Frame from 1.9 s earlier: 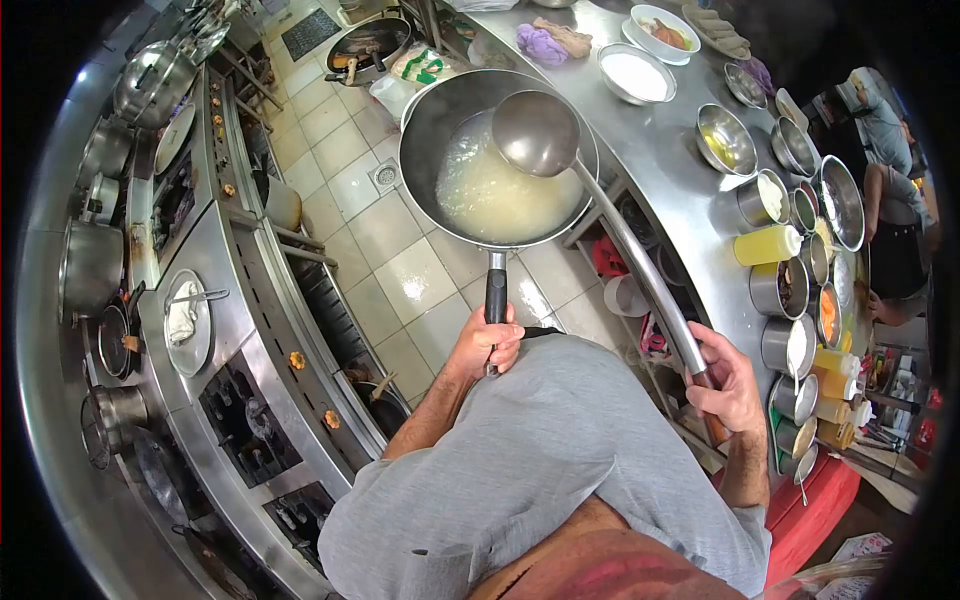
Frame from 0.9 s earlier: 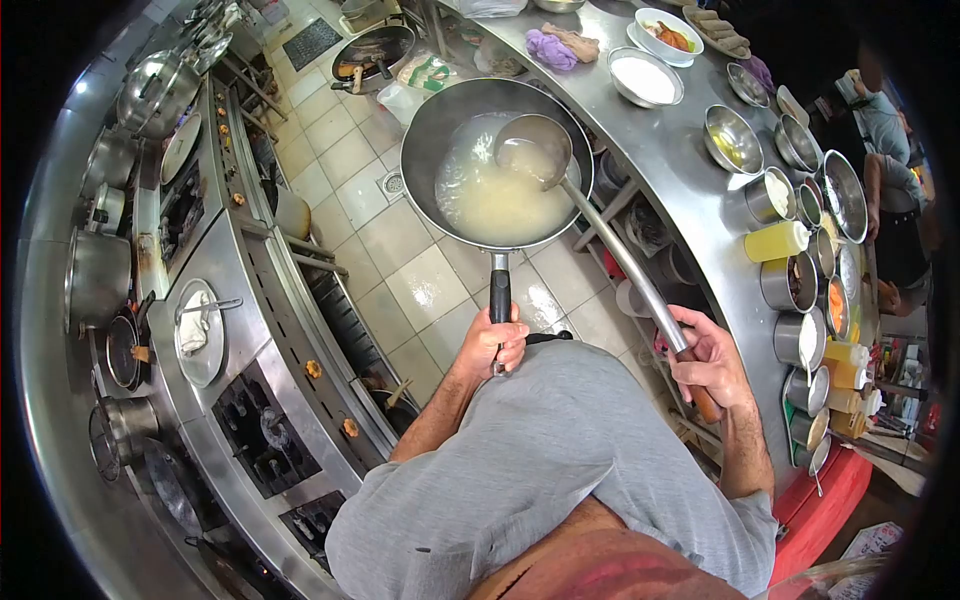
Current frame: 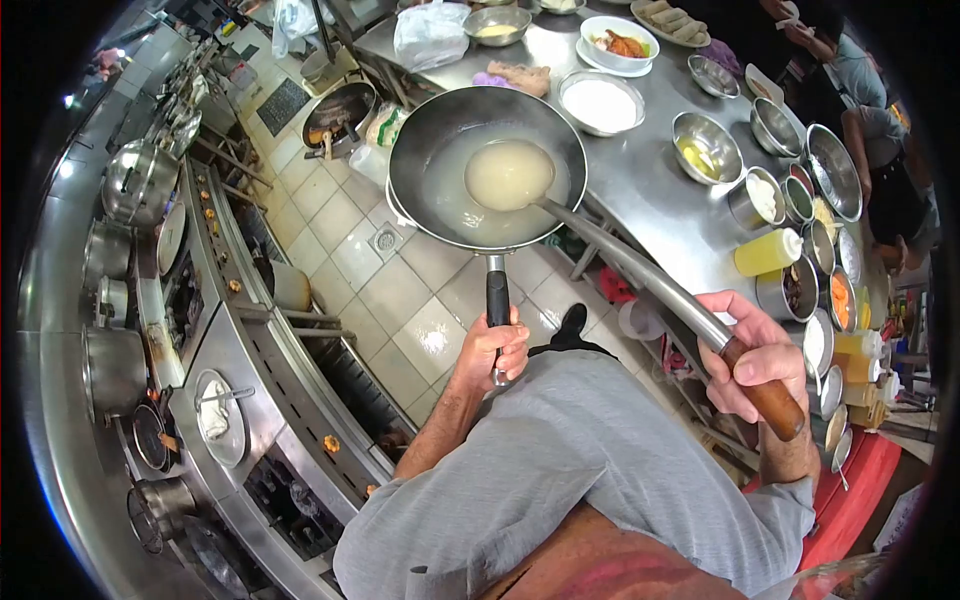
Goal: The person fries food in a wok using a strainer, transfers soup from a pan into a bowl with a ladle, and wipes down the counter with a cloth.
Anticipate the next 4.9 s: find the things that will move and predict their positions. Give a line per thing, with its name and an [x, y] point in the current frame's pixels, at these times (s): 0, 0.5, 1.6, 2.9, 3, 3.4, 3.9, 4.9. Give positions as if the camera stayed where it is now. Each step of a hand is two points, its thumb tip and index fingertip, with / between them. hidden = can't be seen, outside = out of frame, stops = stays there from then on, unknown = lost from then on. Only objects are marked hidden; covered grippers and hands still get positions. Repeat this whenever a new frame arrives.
black frying pan: [487, 171] [572, 57] [540, 17] [509, 17] [510, 18] [513, 18] [509, 15] outside
steel ladle with wooden handle: [615, 252] [739, 65] [674, 34] [579, 43] [573, 36] [572, 9] [646, 6] [671, 21]
left hand: [524, 328]/[510, 323] [603, 181]/[598, 173] [558, 102]/[551, 99] [544, 109]/[527, 110] [544, 109]/[527, 111] [543, 108]/[527, 110] [536, 103]/[527, 102] [557, 65]/[544, 65]
right hand: [747, 370]/[701, 300] [825, 118]/[786, 99] [700, 80]/[700, 74] [641, 98]/[628, 82] [638, 79]/[621, 71] [653, 34]/[625, 27] [695, 35]/[684, 34] [692, 94]/[699, 72]

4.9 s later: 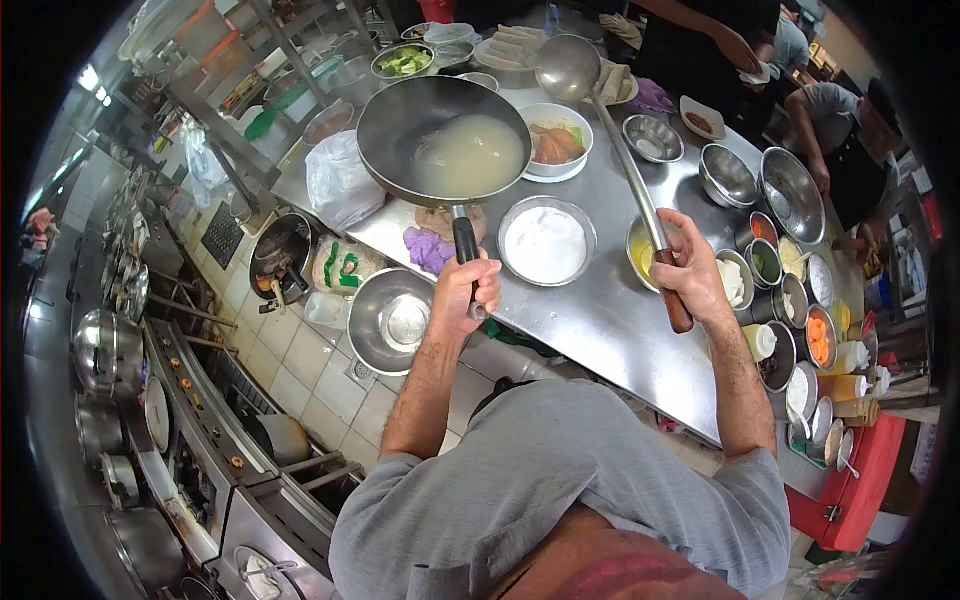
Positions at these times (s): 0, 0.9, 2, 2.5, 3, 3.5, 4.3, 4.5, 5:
black frying pan: [444, 144] [497, 99] [503, 91] [506, 87] [514, 85] [528, 96] [375, 306] [359, 337] [375, 373]
steel ladle with wooden handle: [621, 153] [653, 180] [660, 194] [661, 199] [667, 204] [672, 192] [636, 158] [635, 161] [641, 156]
left hand: [494, 264]/[479, 265] [519, 199]/[506, 200] [518, 194]/[504, 192] [519, 196]/[506, 192] [523, 200]/[510, 195] [530, 190]/[520, 191] [453, 424]/[451, 414] [445, 441]/[443, 430] [464, 470]/[463, 458]
right hand: [657, 271]/[660, 218] [672, 286]/[678, 237] [678, 295]/[686, 247] [681, 300]/[687, 254] [690, 307]/[696, 261] [708, 301]/[707, 250] [678, 233]/[668, 192] [676, 230]/[665, 192] [681, 224]/[670, 188]

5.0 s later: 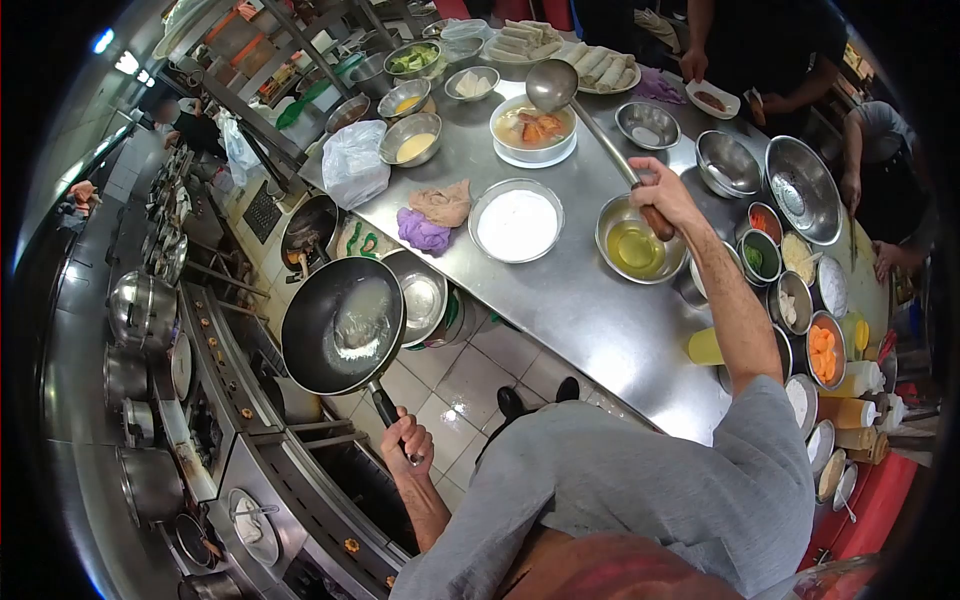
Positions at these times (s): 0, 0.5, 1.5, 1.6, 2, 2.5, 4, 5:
black frying pan: [343, 327] [307, 424] outside outside outside stops
steel ladle with wooden handle: [600, 135] [436, 275] outside outside outside stops
left hand: [401, 421]/[401, 410] [398, 480]/[396, 478] outside outside [326, 596]/[332, 589] [538, 576]/[545, 576] outside outside
right hand: [637, 200]/[630, 165] [598, 244]/[584, 197] outside outside/[324, 599] [300, 583]/[291, 577] outside outside outside

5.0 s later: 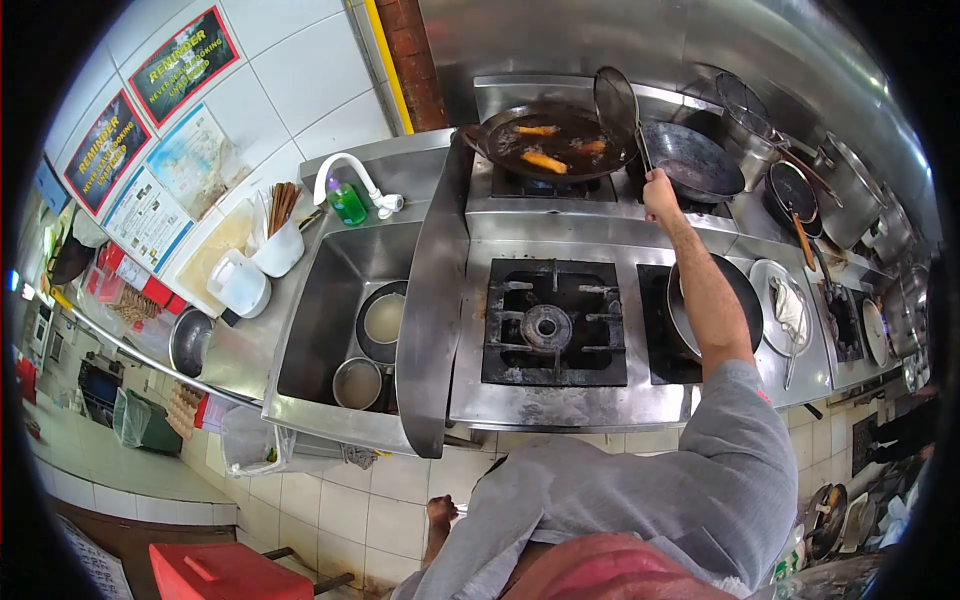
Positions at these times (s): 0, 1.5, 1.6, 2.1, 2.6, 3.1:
wire mesh strainer: [618, 105] [551, 138] [552, 136] [562, 150] [533, 143] [532, 151]
fried spring rolls: [549, 150] [521, 138] [523, 137] [530, 143] [513, 136] [503, 138]
left hand: [452, 496]/[448, 501] [447, 485]/[447, 489] [445, 487]/[446, 491] [461, 535]/[455, 539] [448, 488]/[448, 495] [448, 533]/[452, 538]
right hand: [649, 185]/[645, 177] [593, 187]/[600, 188] [600, 187]/[605, 187] [641, 180]/[647, 178] [583, 193]/[597, 197] [590, 225]/[587, 230]

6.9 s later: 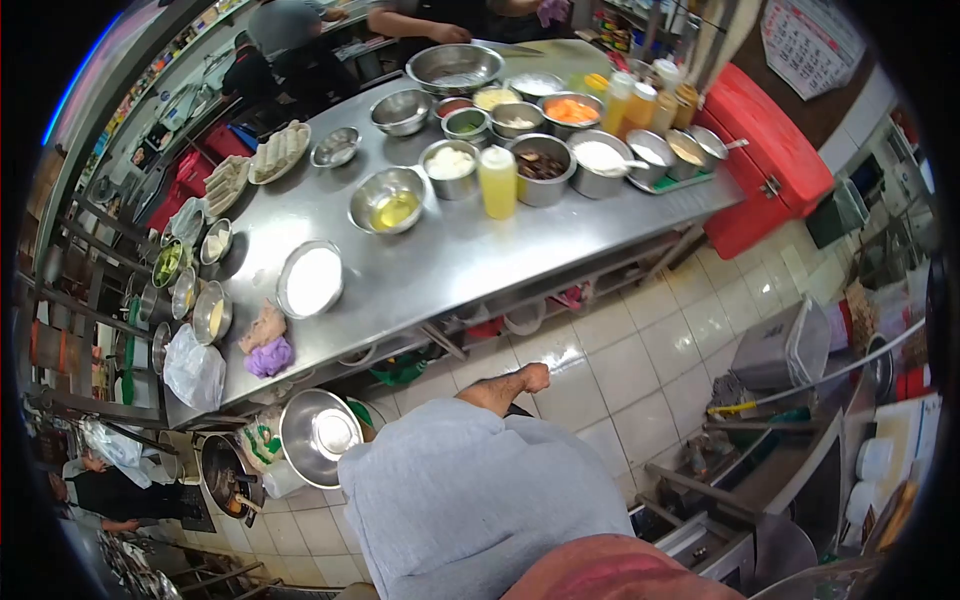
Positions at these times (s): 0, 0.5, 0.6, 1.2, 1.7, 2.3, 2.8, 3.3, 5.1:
wire mesh strainer: hidden [566, 58] [510, 46] [429, 49] [606, 194] hidden hidden hidden hidden
fried spring rolls: hidden [595, 51] [539, 46] [449, 76] stops
purple and tan cloths: [267, 343] [267, 343] [267, 343] [267, 343] [267, 343] [267, 343] [267, 343] [267, 343] [251, 309]
left hand: [540, 386]/[537, 386] [399, 383]/[393, 383] [391, 392]/[387, 397] [384, 403]/[384, 407] [413, 369]/[411, 371] [532, 393]/[527, 392] [618, 503]/[618, 498] [630, 482]/[633, 481] [436, 552]/[440, 555]
right hand: outside/[813, 597] [644, 169]/[623, 156] [568, 114]/[558, 113] [468, 104]/[465, 110] [509, 100]/[501, 95] outside outside outside [251, 327]/[247, 320]

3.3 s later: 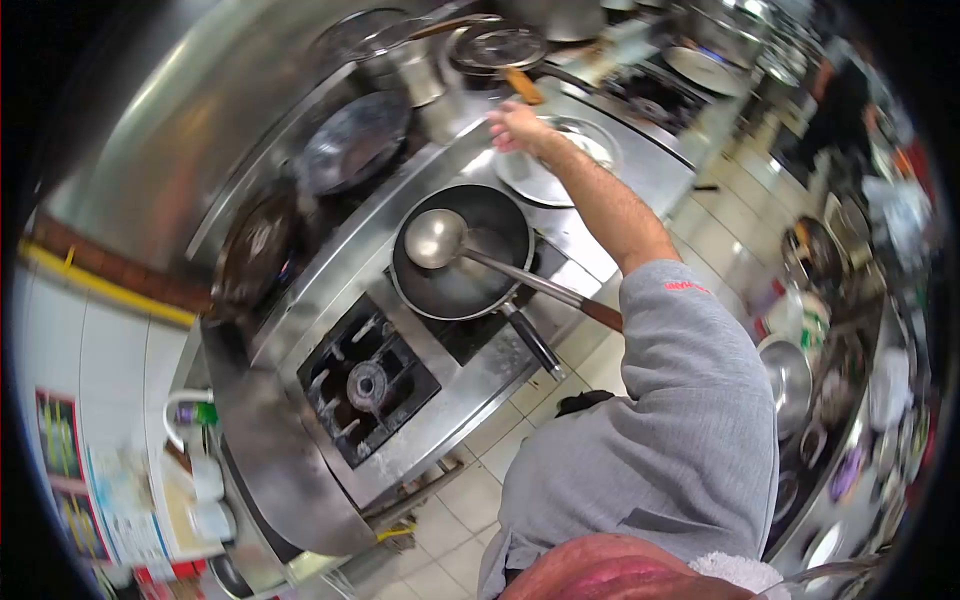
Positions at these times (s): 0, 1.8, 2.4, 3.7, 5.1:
purple and tan cloths: [847, 472] [860, 491] [850, 553] outside outside
steel bowl of white powder: [823, 551] [823, 551] [823, 551] [838, 523] [826, 578]
left hand: [515, 510]/[511, 511] [671, 369]/[666, 366] [841, 515]/[833, 513] [842, 497]/[839, 494] [798, 543]/[796, 538]
right hand: [486, 114]/[494, 111] [859, 484]/[862, 480] [851, 548]/[852, 545] outside outside

